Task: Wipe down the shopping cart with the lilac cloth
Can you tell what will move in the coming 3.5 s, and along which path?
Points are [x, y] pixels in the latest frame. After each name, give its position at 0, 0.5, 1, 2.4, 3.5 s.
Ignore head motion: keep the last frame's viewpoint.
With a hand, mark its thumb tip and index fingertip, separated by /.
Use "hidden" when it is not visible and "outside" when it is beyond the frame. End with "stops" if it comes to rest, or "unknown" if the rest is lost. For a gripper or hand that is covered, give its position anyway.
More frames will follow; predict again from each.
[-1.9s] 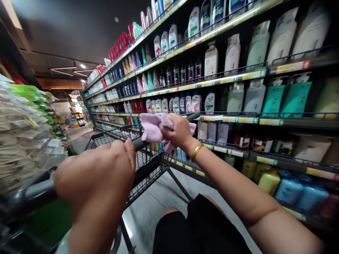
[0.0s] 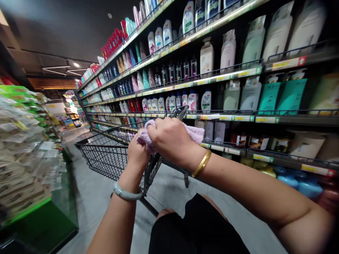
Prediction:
lilac cloth: [149, 138] [169, 134] [182, 131] [195, 139] [182, 155]
black wire shopping cart: [122, 154] [114, 163] [109, 172] [115, 174] [129, 167]
left hand: [148, 138]/[150, 137] [162, 138]/[168, 137] [168, 144]/[169, 149] [173, 141]/[167, 151] [175, 140]/[168, 148]
right hand: [157, 131]/[157, 132] [172, 133]/[172, 129] [183, 130]/[183, 129] [189, 142]/[191, 141] [182, 156]/[178, 149]

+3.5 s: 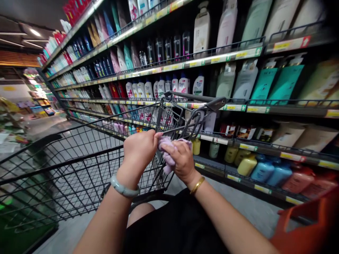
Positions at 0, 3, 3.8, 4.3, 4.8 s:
lilac cloth: [167, 150] [150, 143] [170, 139] [157, 150] [151, 143]
black wire shopping cart: [95, 168] [121, 168] [84, 181] [99, 169] [112, 154]
left hand: [159, 132]/[151, 141] [136, 143]/[129, 151] [139, 144]/[133, 152] [136, 146]/[130, 157] [136, 138]/[132, 148]
right hand: [168, 151]/[162, 143] [148, 148]/[145, 142] [171, 141]/[167, 137] [154, 152]/[152, 150] [149, 143]/[145, 138]

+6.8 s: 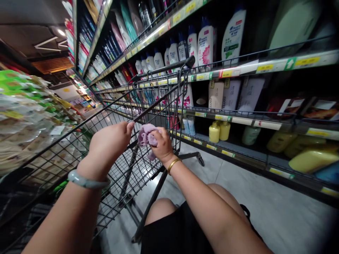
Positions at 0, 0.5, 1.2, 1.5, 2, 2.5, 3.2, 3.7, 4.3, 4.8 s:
lilac cloth: [147, 137] [144, 146] [146, 141] [154, 146] [155, 126] [164, 122] [183, 127] [183, 132] [168, 134] [161, 139]
black wire shopping cart: [106, 166] [104, 164] [104, 166] [104, 165] [107, 158] [110, 154] [110, 157] [111, 158] [109, 156] [105, 160]
left hand: [132, 125]/[127, 136] [133, 123]/[127, 132] [133, 124]/[126, 135] [132, 124]/[126, 135] [148, 113]/[141, 118] [157, 111]/[146, 116] [157, 122]/[143, 126] [158, 119]/[146, 122] [158, 112]/[149, 114] [122, 134]/[114, 142]
right hand: [149, 140]/[146, 134] [138, 147]/[140, 144] [145, 137]/[143, 135] [154, 139]/[152, 139] [160, 127]/[154, 122] [170, 123]/[165, 116] [187, 121]/[182, 118] [185, 129]/[183, 124] [171, 134]/[168, 129] [161, 139]/[160, 134]

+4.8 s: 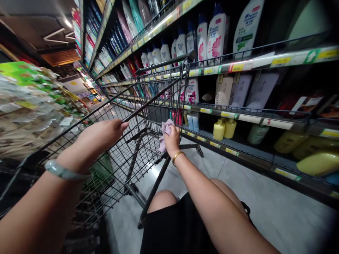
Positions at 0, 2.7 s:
lilac cloth: [165, 133] [157, 125]
black wire shopping cart: [111, 150] [128, 141]
left hand: [127, 126]/[120, 133] [151, 112]/[152, 116]
right hand: [165, 133]/[164, 128] [157, 126]/[154, 117]

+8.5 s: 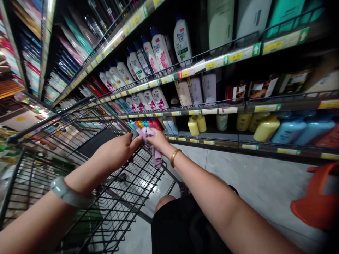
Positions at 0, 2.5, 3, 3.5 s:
lilac cloth: [151, 141] [158, 132] [150, 131] [153, 132]
black wire shopping cart: [98, 166] [92, 158] stops
left hand: [143, 137]/[133, 148] [145, 125]/[146, 127] unknown
right hand: [147, 138]/[145, 134] [153, 127]/[153, 120] [148, 127]/[150, 121] [148, 126]/[155, 117]

